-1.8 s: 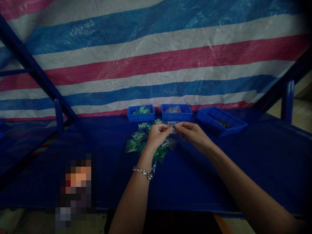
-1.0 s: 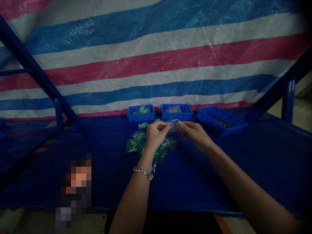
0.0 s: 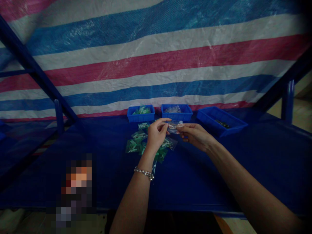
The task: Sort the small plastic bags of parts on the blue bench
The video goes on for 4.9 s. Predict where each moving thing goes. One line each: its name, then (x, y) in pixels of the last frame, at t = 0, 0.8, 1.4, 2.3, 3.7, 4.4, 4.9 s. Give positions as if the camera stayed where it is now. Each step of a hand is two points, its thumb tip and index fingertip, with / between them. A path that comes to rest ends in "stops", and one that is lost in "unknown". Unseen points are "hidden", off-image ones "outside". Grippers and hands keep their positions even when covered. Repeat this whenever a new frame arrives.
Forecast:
left hand: (169, 124)/(171, 120) (173, 128)/(171, 130) (174, 127)/(173, 129) (170, 125)/(169, 125) (171, 127)/(170, 130) stops
right hand: (177, 128)/(177, 130) (175, 129)/(175, 130) (176, 128)/(177, 131) (180, 120)/(178, 126) (174, 127)/(175, 132) (173, 129)/(176, 134) (172, 129)/(174, 134)

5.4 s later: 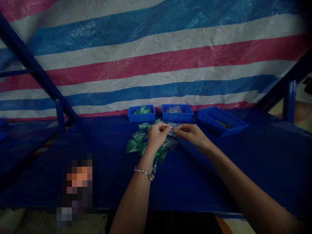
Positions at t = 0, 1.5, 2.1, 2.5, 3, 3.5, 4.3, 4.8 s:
left hand: (171, 127)/(171, 128) (172, 127)/(171, 127) (173, 128)/(173, 130) (172, 127)/(171, 128) (172, 128)/(171, 130) (170, 125)/(171, 128) (164, 125)/(164, 125) (160, 130)/(164, 127)
right hand: (173, 131)/(176, 134) (173, 130)/(176, 134) (173, 131)/(176, 135) (172, 130)/(173, 134) (173, 130)/(176, 134) (173, 128)/(177, 132) (175, 115)/(174, 114) (169, 138)/(171, 134)

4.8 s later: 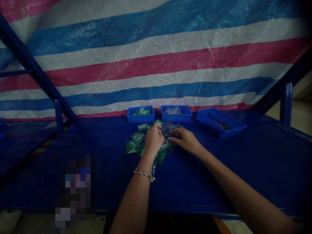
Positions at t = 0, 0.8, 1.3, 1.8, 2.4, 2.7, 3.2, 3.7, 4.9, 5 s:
clear bag of green parts: (166, 144) (166, 144) (166, 144) (167, 143) (170, 133) (171, 129) (171, 129) (171, 128) (175, 130) (175, 130)
left hand: (159, 132)/(163, 128) (160, 136)/(163, 133) (159, 135)/(162, 133) (157, 133)/(161, 130) (164, 129)/(162, 128) (167, 125)/(165, 131) (169, 127)/(168, 133) (168, 127)/(167, 133) (173, 130)/(172, 134) (173, 129)/(172, 134)
right hand: (169, 139)/(170, 135) (168, 145)/(169, 141) (167, 147)/(169, 143) (170, 142)/(171, 145) (172, 134)/(176, 137) (175, 129)/(178, 133) (176, 129)/(178, 132) (177, 128)/(177, 130) (175, 129)/(175, 134) (175, 130)/(175, 135)

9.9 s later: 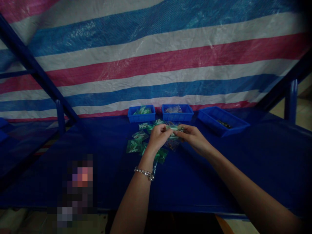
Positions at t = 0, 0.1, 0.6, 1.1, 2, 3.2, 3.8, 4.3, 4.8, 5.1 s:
left hand: (173, 130)/(172, 132) (173, 130)/(172, 133) (171, 132)/(172, 133) (174, 130)/(172, 132) (173, 128)/(170, 134) (180, 132)/(177, 134) (179, 132)/(176, 134) (176, 129)/(174, 131) stops
right hand: (174, 132)/(174, 133) (174, 132)/(174, 132) (173, 133)/(175, 134) (174, 131)/(175, 133) (176, 128)/(176, 133) (177, 128)/(179, 133) (178, 126)/(177, 131) (176, 129)/(172, 130) stops

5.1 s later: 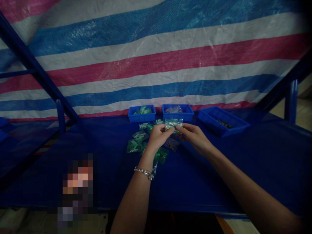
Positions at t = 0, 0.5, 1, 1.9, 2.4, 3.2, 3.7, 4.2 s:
clear bag of green parts: (174, 125) (175, 126) (177, 124) (177, 125) (181, 124) (174, 128) stops
right hand: (177, 128)/(173, 130) (177, 128)/(174, 129) (179, 126)/(179, 129) (180, 128)/(179, 129) (184, 124)/(182, 123) (180, 129)/(178, 123) (179, 125)/(175, 126) (178, 128)/(175, 130)

